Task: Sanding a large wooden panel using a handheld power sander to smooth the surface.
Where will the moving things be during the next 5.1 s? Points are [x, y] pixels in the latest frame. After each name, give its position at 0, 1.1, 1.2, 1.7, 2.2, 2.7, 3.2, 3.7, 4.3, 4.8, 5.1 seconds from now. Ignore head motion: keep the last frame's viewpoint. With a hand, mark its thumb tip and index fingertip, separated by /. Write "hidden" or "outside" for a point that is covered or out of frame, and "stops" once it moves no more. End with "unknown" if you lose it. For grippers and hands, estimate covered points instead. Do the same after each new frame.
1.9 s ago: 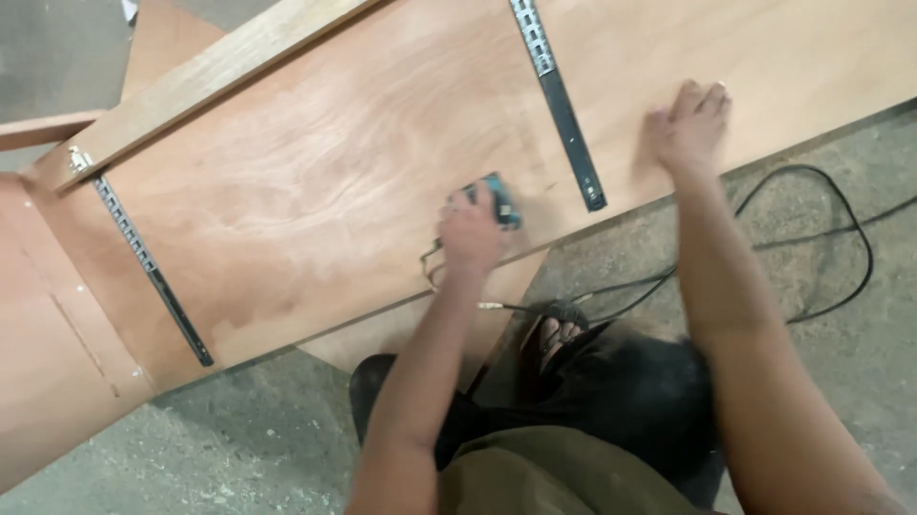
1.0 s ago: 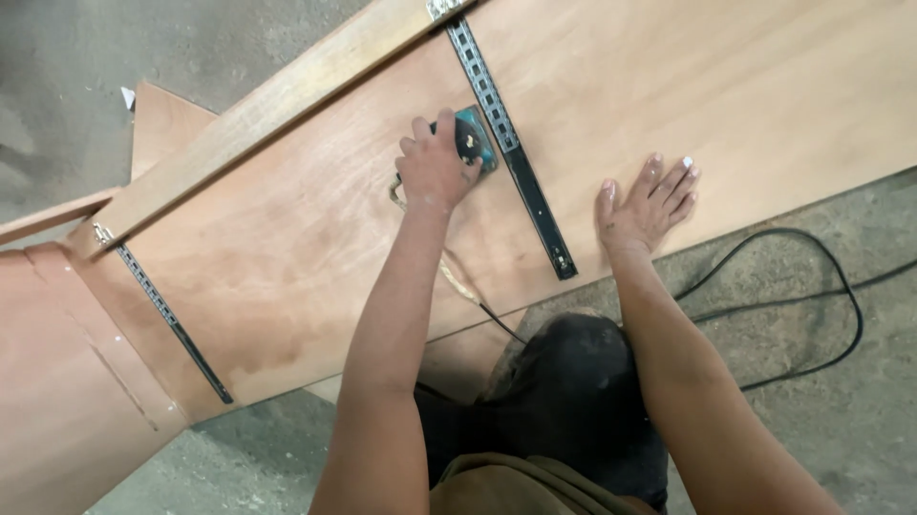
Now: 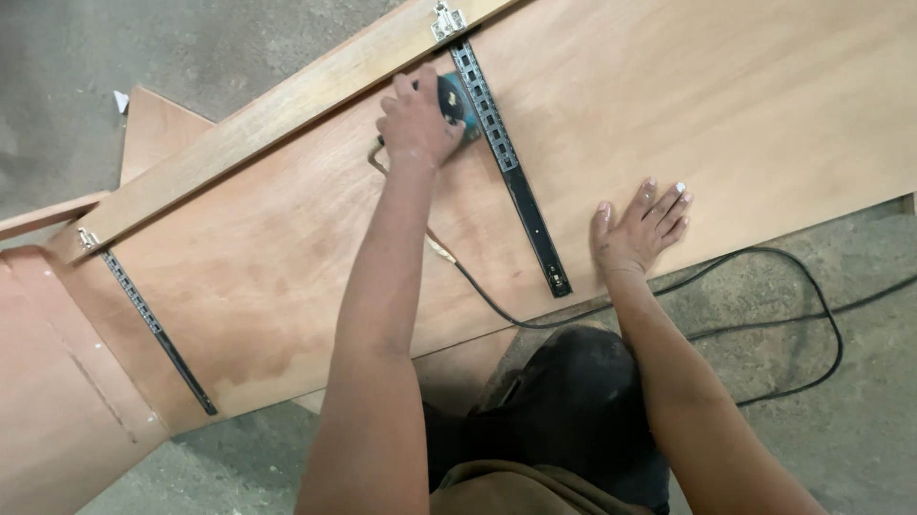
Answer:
teal corded power sander: [451, 106] [449, 107] [446, 99] [444, 89] [371, 129] [339, 141] [426, 96] [369, 125] [265, 184] [410, 119] [440, 99]
left hand: [457, 127]/[431, 78] [460, 129]/[429, 76] [456, 118]/[426, 67] [451, 109]/[422, 59] [376, 144]/[337, 99] [347, 159]/[310, 116] [425, 113]/[403, 61] [369, 146]/[341, 103] [277, 206]/[236, 165] [417, 132]/[384, 87] [446, 113]/[415, 67]

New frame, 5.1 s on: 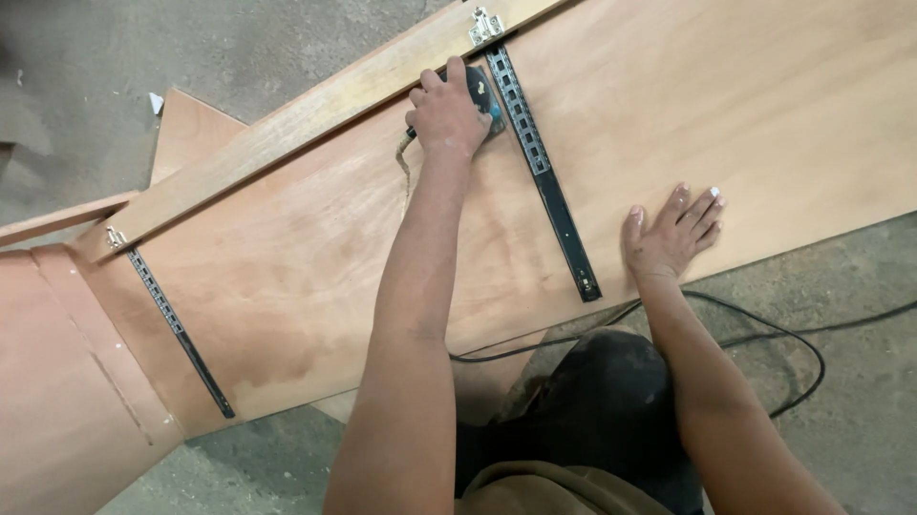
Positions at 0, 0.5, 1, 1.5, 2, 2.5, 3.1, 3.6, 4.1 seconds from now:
teal corded power sander: [477, 103] [504, 152] [507, 161] [480, 104] [520, 202] [480, 102] [374, 145] [270, 228] [404, 164]
left hand: [483, 116]/[454, 72] [515, 178]/[484, 131] [518, 186]/[483, 138] [488, 121]/[457, 71] [532, 222]/[501, 176] [488, 120]/[457, 74] [383, 162]/[347, 120] [281, 240]/[235, 213] [421, 168]/[379, 134]

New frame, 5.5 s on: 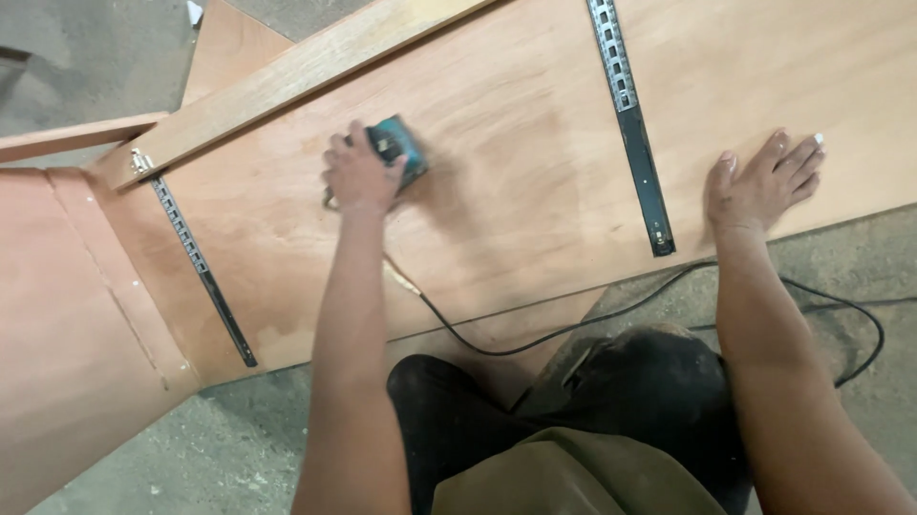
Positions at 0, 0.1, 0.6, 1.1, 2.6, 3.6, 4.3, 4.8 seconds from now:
teal corded power sander: [391, 154] [362, 168] [419, 148] [559, 78] [461, 113] [422, 188] [433, 187] [568, 117]
left hand: [405, 159]/[360, 128] [376, 176]/[327, 149] [429, 168]/[382, 116] [564, 99]/[538, 40] [468, 128]/[430, 72] [432, 211]/[399, 166] [442, 210]/[403, 159] [578, 142]/[554, 75]

